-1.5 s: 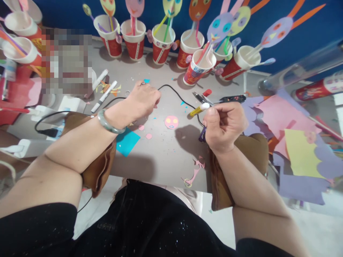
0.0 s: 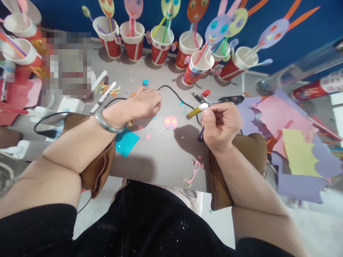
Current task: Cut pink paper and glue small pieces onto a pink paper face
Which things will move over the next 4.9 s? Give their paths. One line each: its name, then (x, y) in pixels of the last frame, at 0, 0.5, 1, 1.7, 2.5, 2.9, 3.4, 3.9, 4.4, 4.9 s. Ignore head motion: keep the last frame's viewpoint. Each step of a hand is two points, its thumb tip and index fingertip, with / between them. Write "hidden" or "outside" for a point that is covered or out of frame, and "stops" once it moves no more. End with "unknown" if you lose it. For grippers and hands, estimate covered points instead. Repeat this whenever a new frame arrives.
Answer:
left hand: (155, 107)/(156, 109) (157, 105)/(161, 105) (146, 108)/(152, 109) (158, 104)/(161, 105) (159, 103)/(160, 101) (160, 104)/(160, 106) (159, 103)/(161, 102) (162, 101)/(162, 103) (158, 106)/(159, 109) (152, 106)/(154, 106)
right hand: (205, 110)/(204, 114) (203, 110)/(203, 114) (201, 110)/(201, 115) (200, 110)/(199, 116) (195, 113)/(196, 118) (195, 112)/(195, 117) (191, 113)/(193, 119) (191, 114)/(193, 119) (185, 118)/(189, 122) unknown

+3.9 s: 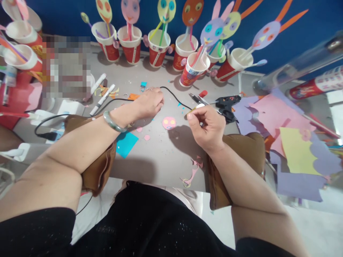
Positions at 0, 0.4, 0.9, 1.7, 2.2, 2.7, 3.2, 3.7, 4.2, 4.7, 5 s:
left hand: (160, 102)/(160, 104) (156, 107)/(157, 110) (150, 107)/(152, 107) (129, 122)/(132, 122) (131, 126)/(133, 128) unknown

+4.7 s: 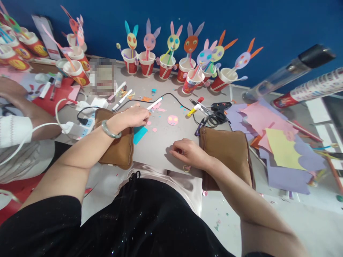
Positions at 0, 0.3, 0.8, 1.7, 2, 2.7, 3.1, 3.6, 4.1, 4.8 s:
tiny pink paper piece: hidden hidden hidden hidden (162, 119) (183, 116) (183, 117) stops
left hand: (144, 121)/(143, 124) (144, 121)/(142, 124) (144, 123)/(143, 125) (145, 121)/(143, 122) (160, 121)/(158, 121) (181, 115)/(179, 117) (180, 115)/(185, 114) (181, 117)/(180, 118) stops
right hand: (170, 150)/(176, 155) (170, 151)/(176, 155) (169, 151)/(174, 155) (169, 151)/(174, 155) (168, 138)/(170, 137) (181, 115)/(183, 118) (182, 117)/(183, 120) stops

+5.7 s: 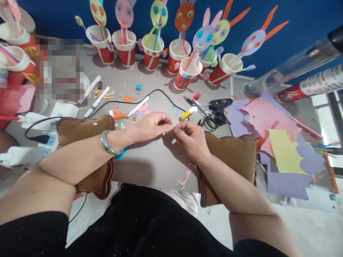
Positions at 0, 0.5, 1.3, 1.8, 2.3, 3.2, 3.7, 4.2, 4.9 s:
left hand: (170, 128)/(170, 129) (171, 130)/(172, 128) (169, 130)/(171, 128) (168, 130)/(169, 130) (169, 130)/(168, 130) (168, 130)/(167, 131) (166, 133)/(167, 133) (165, 135)/(165, 137) (170, 128)/(167, 130)

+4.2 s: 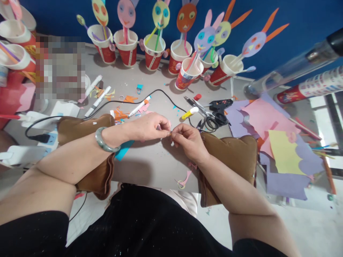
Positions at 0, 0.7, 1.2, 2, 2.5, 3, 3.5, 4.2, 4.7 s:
tiny pink paper piece: (171, 133) (172, 129) (172, 130) (171, 132) (171, 133) (170, 133) (170, 134) (173, 119) (172, 114)
left hand: (166, 135)/(166, 136) (171, 128)/(168, 130) (169, 129)/(168, 131) (168, 133)/(169, 132) (166, 133)/(168, 134) (166, 134)/(167, 135) (164, 135)/(166, 137) (173, 120)/(170, 122) (173, 113)/(167, 116)
right hand: (170, 134)/(174, 137) (169, 131)/(174, 133) (169, 130)/(174, 133) (167, 134)/(173, 136) (167, 135)/(172, 136) (167, 136)/(172, 137) (167, 137)/(171, 137) (211, 123)/(217, 117) (210, 121)/(216, 122)

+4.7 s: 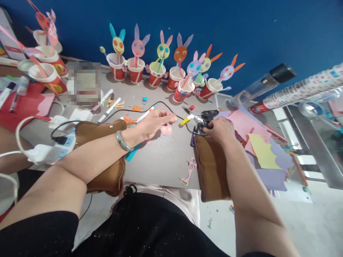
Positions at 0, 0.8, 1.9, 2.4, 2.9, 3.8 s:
black-handled scissors: (197, 119) (188, 132) (182, 128) (183, 129) (185, 132) (173, 149)
left hand: (177, 118)/(172, 120) (181, 114)/(174, 118) (185, 116)/(177, 120) (186, 117)/(176, 120) (183, 118)/(176, 122) (177, 113)/(171, 116)
right hand: (203, 127)/(208, 128) (176, 144)/(193, 142) (173, 137)/(187, 142) (175, 138)/(189, 142) (178, 139)/(192, 144) (178, 153)/(186, 154)

